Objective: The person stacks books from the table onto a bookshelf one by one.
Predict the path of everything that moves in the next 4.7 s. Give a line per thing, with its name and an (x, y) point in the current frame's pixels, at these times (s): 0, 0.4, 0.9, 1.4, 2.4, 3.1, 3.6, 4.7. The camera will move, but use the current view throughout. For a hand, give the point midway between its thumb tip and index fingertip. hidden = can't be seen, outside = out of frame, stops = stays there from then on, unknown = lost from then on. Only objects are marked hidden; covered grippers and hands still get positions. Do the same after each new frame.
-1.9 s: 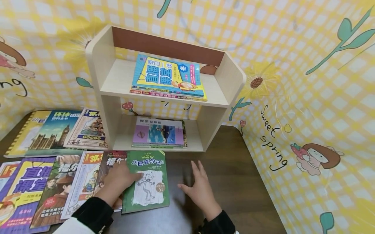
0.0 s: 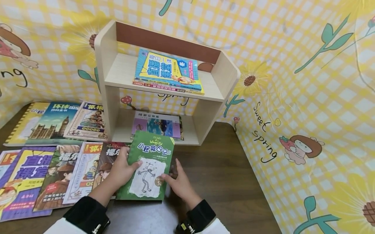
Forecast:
green Diary of a Wimpy Kid book: (148, 166) (148, 158) (145, 155) (148, 159) (155, 176) (155, 171) (154, 157) (149, 145)
left hand: (132, 155) (129, 150) (125, 148) (128, 154) (127, 160) (126, 163) (126, 157) (123, 148)
right hand: (164, 165) (153, 167) (158, 162) (161, 162) (172, 169) (171, 159) (176, 146) (166, 151)

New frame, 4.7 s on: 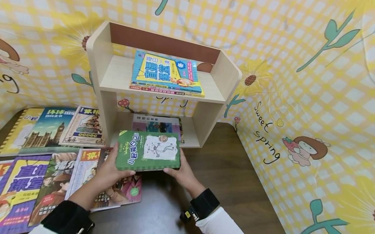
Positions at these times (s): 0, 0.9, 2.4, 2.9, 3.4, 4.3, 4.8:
green Diary of a Wimpy Kid book: (148, 151) (150, 147) (153, 130) (155, 127) stops
left hand: (122, 154) (127, 149) (132, 136) (134, 132) (135, 130) (128, 135) (106, 157)
right hand: (166, 155) (166, 152) (167, 138) (169, 135) (169, 134) (167, 142) (166, 156)

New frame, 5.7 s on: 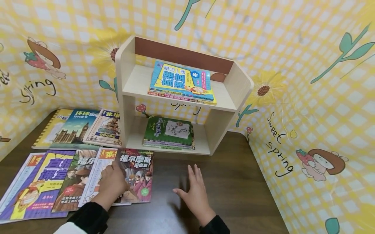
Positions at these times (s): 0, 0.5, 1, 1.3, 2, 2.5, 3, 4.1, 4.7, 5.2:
dark red Sherlock Holmes book: (134, 175) (134, 175) (130, 176) (132, 176) (153, 164) (155, 167) (159, 175) (166, 180) (164, 169) (166, 158)
left hand: (118, 175) (116, 180) (111, 171) (114, 171) (131, 163) (133, 166) (134, 172) (139, 169) (138, 165) (138, 160)
right hand: (176, 175) (177, 178) (175, 176) (167, 174) (163, 170) (165, 170) (172, 171) (179, 169) (183, 152) (191, 148)

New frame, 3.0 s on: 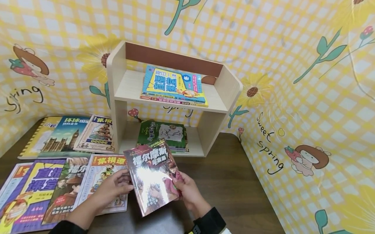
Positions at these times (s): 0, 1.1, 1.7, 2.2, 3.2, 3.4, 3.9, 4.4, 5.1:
dark red Sherlock Holmes book: (154, 178) (161, 183) (159, 172) (160, 161) (160, 142) (164, 128) (169, 101) (172, 95) (173, 87)
left hand: (128, 177) (134, 174) (132, 169) (132, 165) (130, 147) (134, 132) (140, 101) (148, 94) (149, 87)
right hand: (167, 174) (174, 171) (177, 155) (185, 150) (185, 150) (188, 138) (191, 110) (192, 104) (190, 95)

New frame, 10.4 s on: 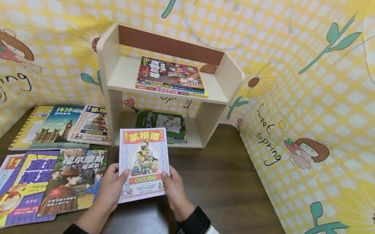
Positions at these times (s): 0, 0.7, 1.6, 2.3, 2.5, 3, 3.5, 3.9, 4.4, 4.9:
white cartoon book with red and yellow title: (144, 164) (150, 172) (154, 181) (152, 172) (151, 168) (148, 151) (147, 139) (152, 127) (162, 104) (166, 92)
left hand: (122, 165) (122, 174) (120, 170) (121, 170) (121, 168) (116, 156) (114, 145) (119, 133) (132, 106) (138, 94)
right hand: (159, 166) (164, 168) (167, 168) (167, 157) (169, 151) (181, 138) (176, 145) (181, 137) (190, 117) (190, 104)

